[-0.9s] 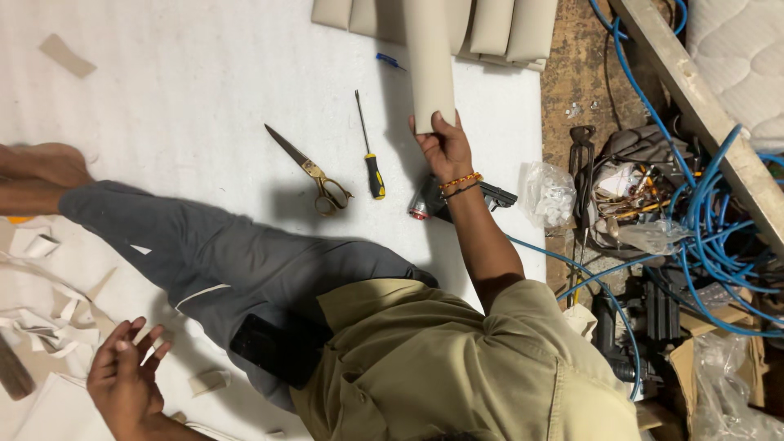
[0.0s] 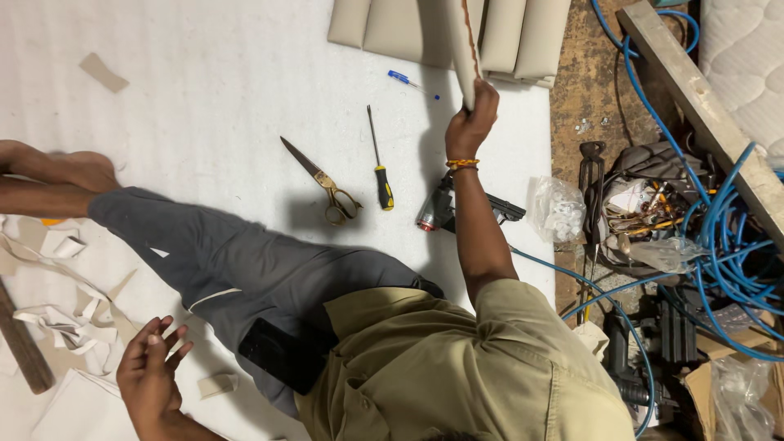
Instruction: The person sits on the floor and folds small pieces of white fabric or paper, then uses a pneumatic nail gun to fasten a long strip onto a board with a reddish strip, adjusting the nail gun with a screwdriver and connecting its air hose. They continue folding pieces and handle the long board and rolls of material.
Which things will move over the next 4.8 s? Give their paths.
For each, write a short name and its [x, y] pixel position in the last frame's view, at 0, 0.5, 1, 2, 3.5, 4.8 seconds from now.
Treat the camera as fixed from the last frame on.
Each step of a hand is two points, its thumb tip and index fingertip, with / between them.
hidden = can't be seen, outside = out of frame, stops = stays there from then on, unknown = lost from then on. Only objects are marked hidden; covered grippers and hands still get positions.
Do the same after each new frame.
long beige padded strip: [464, 49] [428, 52] [441, 44] [362, 9] [353, 24] [353, 24]
black smartphone: [283, 354] [283, 354] [283, 354] [283, 354] [283, 354] [295, 334]
left hand: [154, 338]/[159, 324] [157, 343]/[162, 330] [167, 349]/[173, 338] [194, 384]/[200, 378] [291, 378]/[299, 377] [332, 292]/[294, 268]
right hand: [467, 106]/[473, 85] [434, 122]/[427, 104] [428, 101]/[439, 93] [368, 20]/[364, 35] [344, 389]/[305, 383] [473, 196]/[474, 194]

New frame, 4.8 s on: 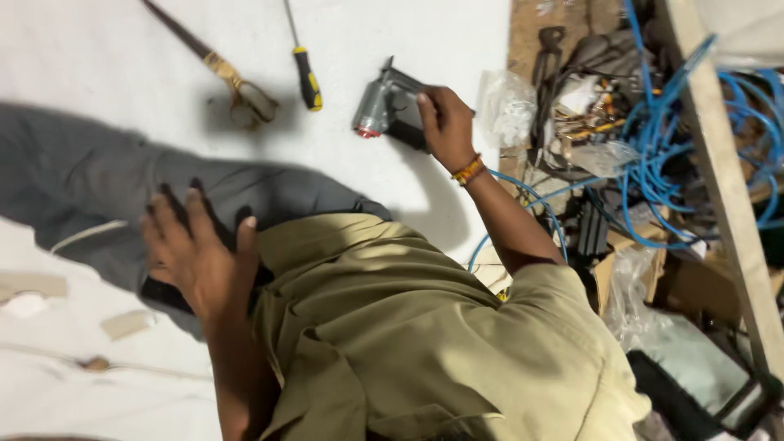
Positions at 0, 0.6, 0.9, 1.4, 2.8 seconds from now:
black smartphone: [202, 279] [190, 303] [205, 305] [318, 140] [370, 175]
grey pneumatic nail gun: [402, 108] [401, 114] [401, 114] [407, 114] [432, 113]
left hand: [246, 223]/[187, 197] [170, 311]/[181, 311] [171, 303]/[167, 316] [297, 149]/[281, 151] [408, 92]/[347, 46]
right hand: [416, 97]/[416, 95] [204, 292]/[186, 274] [288, 236]/[278, 230] [402, 150]/[405, 128] outside

